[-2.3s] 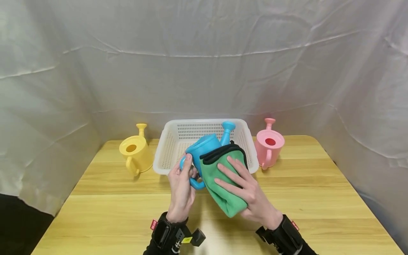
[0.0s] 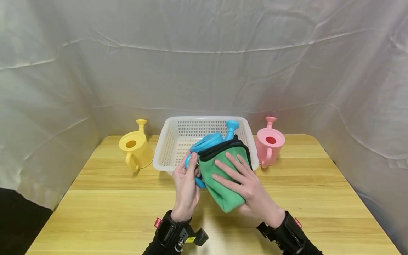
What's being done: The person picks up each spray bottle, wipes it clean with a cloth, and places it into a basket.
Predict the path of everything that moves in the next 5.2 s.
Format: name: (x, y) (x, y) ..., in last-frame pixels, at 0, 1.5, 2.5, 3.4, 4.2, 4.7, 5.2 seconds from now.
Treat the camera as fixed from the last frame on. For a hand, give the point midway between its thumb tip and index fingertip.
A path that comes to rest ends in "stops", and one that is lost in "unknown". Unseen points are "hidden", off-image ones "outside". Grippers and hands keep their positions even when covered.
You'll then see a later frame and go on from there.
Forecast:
blue watering can: (208, 144) (209, 138) (210, 147) (209, 146) (211, 149) (209, 161) (210, 162)
green cloth with black trim: (225, 174) (223, 168) (227, 178) (227, 179) (229, 183) (231, 159) (234, 166)
right hand: (221, 182) (218, 174) (223, 188) (221, 188) (224, 193) (232, 165) (234, 172)

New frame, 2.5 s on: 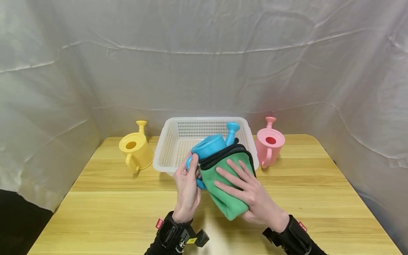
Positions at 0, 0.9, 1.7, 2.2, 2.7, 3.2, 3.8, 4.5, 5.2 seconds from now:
blue watering can: (209, 148) (209, 147) (210, 150) (208, 162) (210, 162) (207, 145) (209, 147) (209, 161) (220, 158)
green cloth with black trim: (227, 178) (227, 179) (228, 184) (231, 160) (233, 166) (227, 176) (227, 179) (231, 160) (249, 161)
left hand: (199, 152) (197, 151) (198, 150) (200, 153) (201, 154) (200, 152) (195, 150) (198, 151) (214, 161)
right hand: (222, 189) (221, 189) (224, 194) (232, 165) (233, 172) (219, 185) (220, 192) (231, 165) (246, 151)

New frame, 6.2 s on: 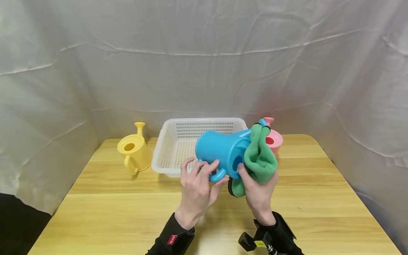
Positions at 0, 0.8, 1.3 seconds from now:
blue watering can: (221, 152) (216, 155) (205, 150)
green cloth with black trim: (257, 159) (252, 161) (284, 154)
left hand: (225, 171) (219, 184) (213, 176)
right hand: (250, 154) (247, 158) (301, 155)

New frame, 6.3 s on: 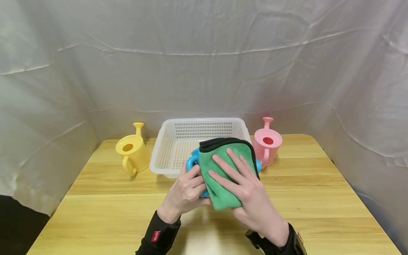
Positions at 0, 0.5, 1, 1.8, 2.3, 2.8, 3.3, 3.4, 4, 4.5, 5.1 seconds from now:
blue watering can: (196, 156) (198, 157) (207, 165) (197, 155) (203, 146) (203, 163) (198, 157) (202, 162) (216, 170) (201, 148) (197, 156)
green cloth with black trim: (228, 171) (229, 170) (234, 166) (226, 169) (227, 176) (231, 169) (227, 170) (228, 166) (238, 159) (228, 173) (227, 168)
left hand: (217, 193) (215, 195) (207, 191) (213, 191) (213, 190) (205, 190) (206, 190) (207, 191) (210, 194) (208, 191) (214, 192)
right hand: (228, 187) (229, 181) (234, 174) (226, 184) (229, 188) (229, 179) (228, 181) (228, 175) (235, 164) (228, 186) (227, 183)

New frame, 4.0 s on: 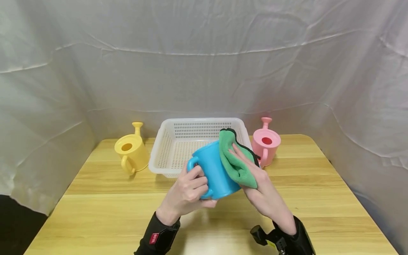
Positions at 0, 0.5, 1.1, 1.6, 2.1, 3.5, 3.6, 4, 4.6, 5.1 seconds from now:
blue watering can: (215, 170) (200, 148) (196, 155) (204, 148) (196, 155) (203, 147) (203, 147) (196, 158) (202, 164) (199, 162)
green cloth with black trim: (237, 159) (227, 173) (226, 168) (228, 177) (225, 173) (227, 177) (227, 176) (224, 169) (223, 156) (226, 167)
left hand: (209, 194) (207, 190) (213, 192) (210, 191) (204, 188) (205, 188) (206, 188) (203, 188) stops
right hand: (234, 164) (227, 185) (226, 183) (230, 190) (228, 184) (228, 188) (227, 187) (226, 180) (224, 164) (226, 175)

